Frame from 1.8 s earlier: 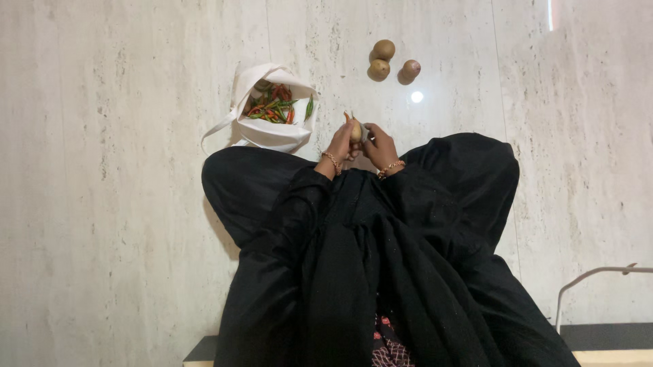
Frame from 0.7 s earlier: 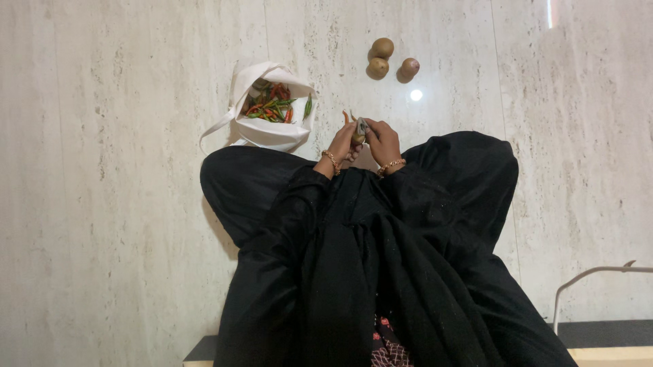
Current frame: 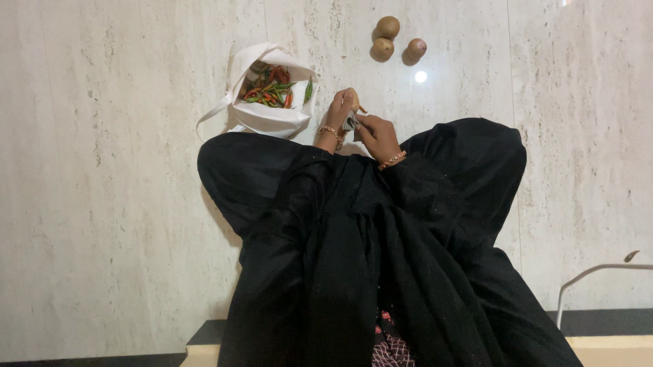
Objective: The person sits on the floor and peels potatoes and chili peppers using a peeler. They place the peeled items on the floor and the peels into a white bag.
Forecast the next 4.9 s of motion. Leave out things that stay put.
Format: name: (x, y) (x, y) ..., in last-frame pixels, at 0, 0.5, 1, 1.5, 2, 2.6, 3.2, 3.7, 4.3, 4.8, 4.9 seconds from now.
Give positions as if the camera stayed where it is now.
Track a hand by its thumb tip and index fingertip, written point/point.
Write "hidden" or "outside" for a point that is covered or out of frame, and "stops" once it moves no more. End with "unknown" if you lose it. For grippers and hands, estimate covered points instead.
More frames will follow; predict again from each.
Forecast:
oblong potato: (353, 100) (351, 48) (359, 28) stops
rough brown potato: hidden hidden hidden hidden hidden hidden hidden (299, 80) (338, 120) stops
left hand: (350, 91)/(354, 90) (361, 60)/(347, 54) (367, 42)/(347, 29) (362, 50)/(350, 37) (260, 89)/(255, 86) (260, 88)/(258, 84) (264, 88)/(260, 80) (307, 80)/(300, 75) (331, 104)/(348, 109) (333, 101)/(349, 105) (336, 100)/(349, 109)
right hand: (359, 126)/(356, 117) (361, 120)/(360, 112) (357, 115)/(354, 108) (355, 118)/(354, 111) (358, 120)/(356, 114) (353, 118)/(352, 111) (355, 115)/(355, 107) (358, 112)/(357, 100) (354, 114)/(351, 110) (344, 119)/(348, 114) (346, 115)/(350, 110)

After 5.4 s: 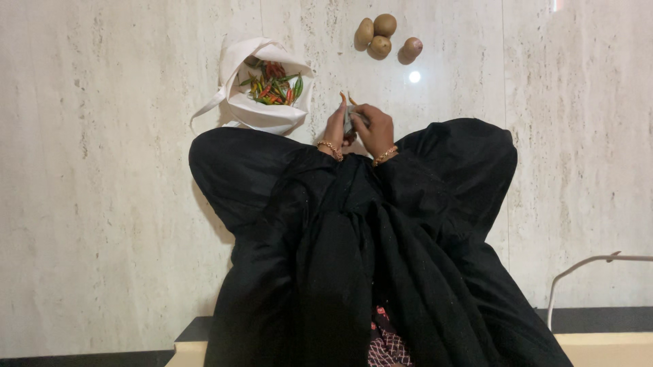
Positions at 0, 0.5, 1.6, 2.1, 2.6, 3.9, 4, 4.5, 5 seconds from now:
rough brown potato: (347, 123) (349, 126) (348, 124) (341, 110) (336, 109) (352, 115) stops
small grey scraper: (350, 120) (354, 115) (351, 116) (347, 114) (344, 115) (359, 99) stops
left hand: (342, 102)/(354, 113) (341, 101)/(356, 117) (338, 99)/(354, 115) (330, 98)/(349, 109) (326, 96)/(343, 104) (351, 102)/(359, 112) (352, 101)/(356, 111) (344, 98)/(356, 116) (351, 97)/(360, 111)
right hand: (353, 116)/(356, 110) (355, 114)/(357, 110) (361, 116)/(354, 103) (358, 118)/(352, 104) (357, 121)/(351, 103) (362, 111)/(358, 98) (361, 111)/(358, 101) (363, 108)/(360, 97) (367, 102)/(362, 89)

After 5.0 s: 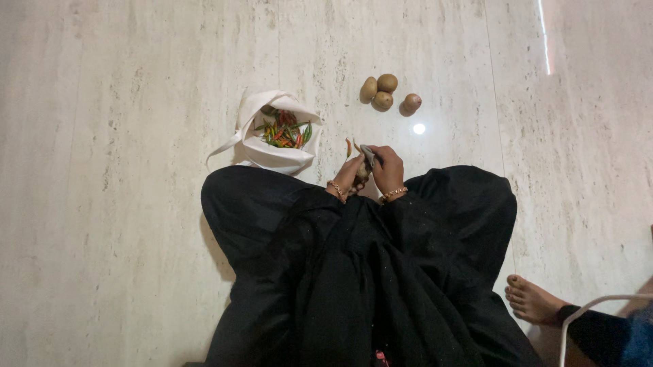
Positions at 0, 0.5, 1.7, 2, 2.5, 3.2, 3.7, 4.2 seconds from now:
rough brown potato: (362, 169) (355, 163) (366, 154) (367, 164) (357, 144) (377, 77) (384, 71) (381, 70)
small grey scraper: (367, 156) (362, 155) (376, 157) (371, 155) (362, 154) (361, 155) (353, 168) (345, 180)
left hand: (359, 153)/(367, 165) (351, 142)/(361, 158) (359, 147)/(364, 147) (362, 147)/(371, 157) (350, 140)/(354, 139) (386, 93)/(370, 76) (392, 86)/(374, 69) (384, 83)/(369, 73)
right hand: (374, 157)/(370, 145) (370, 154)/(368, 147) (379, 162)/(377, 149) (379, 156)/(376, 145) (369, 162)/(369, 158) (365, 161)/(363, 157) (346, 177)/(345, 169) (347, 176)/(347, 171)

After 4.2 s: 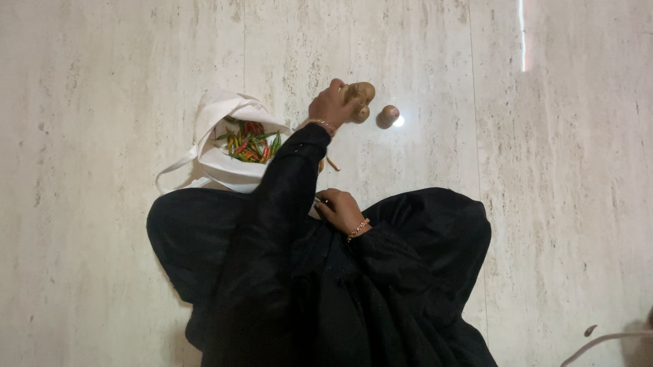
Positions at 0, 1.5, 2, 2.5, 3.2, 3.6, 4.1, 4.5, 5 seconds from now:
rough brown potato: (354, 94) (353, 108) stops
rounded potato: hidden hidden (305, 167) (322, 186) (332, 191) (324, 189) (319, 166) (329, 185) (326, 176)
small grey scraper: (316, 207) (314, 197) (331, 186) (328, 189) (337, 182) (324, 187) (319, 189) (333, 183) (338, 183)
left hand: (359, 101)/(342, 88) (253, 149)/(243, 129) (309, 178)/(309, 154) (318, 166)/(332, 174) (327, 174)/(337, 180) (321, 166)/(333, 175) (306, 154)/(312, 156) (326, 167)/(333, 174) (318, 161)/(330, 168)
right hand: (318, 203)/(318, 197) (325, 203)/(325, 192) (340, 188)/(342, 181) (329, 194)/(329, 182) (339, 182)/(338, 176) (330, 194)/(327, 183) (324, 194)/(323, 180) (336, 186)/(334, 175) (336, 185)/(338, 178)

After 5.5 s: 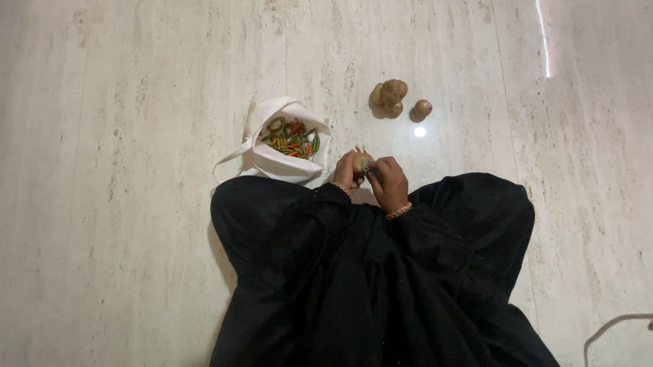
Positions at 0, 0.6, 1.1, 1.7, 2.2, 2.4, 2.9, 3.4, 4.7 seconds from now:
rounded potato: (361, 163) (359, 160) (372, 175) (358, 168) (369, 173) (374, 170) (385, 164) (368, 172) (377, 178)
small grey scraper: (367, 168) (364, 166) (376, 163) (362, 159) (374, 163) (383, 165) (393, 175) (371, 169) (378, 166)
left hand: (352, 150)/(364, 158) (350, 149)/(359, 153) (369, 159)/(375, 165) (349, 149)/(362, 158) (376, 169)/(370, 162) (382, 175)/(373, 161) (381, 173)/(378, 155) (365, 162)/(374, 154) (383, 184)/(378, 145)
right hand: (369, 171)/(371, 165) (367, 171)/(370, 163) (379, 164)/(379, 159) (363, 177)/(357, 159) (380, 163)/(372, 158) (387, 160)/(376, 159) (400, 159)/(384, 156) (371, 177)/(372, 155) (385, 163)/(379, 157)

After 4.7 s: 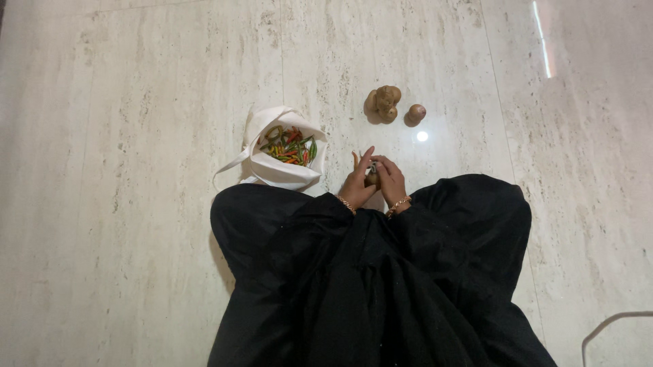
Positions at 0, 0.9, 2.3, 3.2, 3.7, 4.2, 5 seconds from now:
rounded potato: (371, 178) (365, 151) (373, 67) (382, 68) (387, 61) stops
small grey scraper: (372, 167) (370, 176) (384, 160) (387, 155) (388, 153) (384, 155) (378, 158)
left hand: (378, 184)/(371, 146) (365, 156)/(363, 139) (375, 77)/(364, 72) (379, 84)/(376, 65) (354, 94)/(354, 88) (304, 146)/(299, 124) (308, 129)/(311, 123)
right hand: (379, 164)/(373, 158) (375, 166)/(365, 170) (372, 194)/(383, 160) (366, 184)/(384, 152) (374, 180)/(384, 151) (376, 172)/(379, 160) (377, 167)/(375, 161)

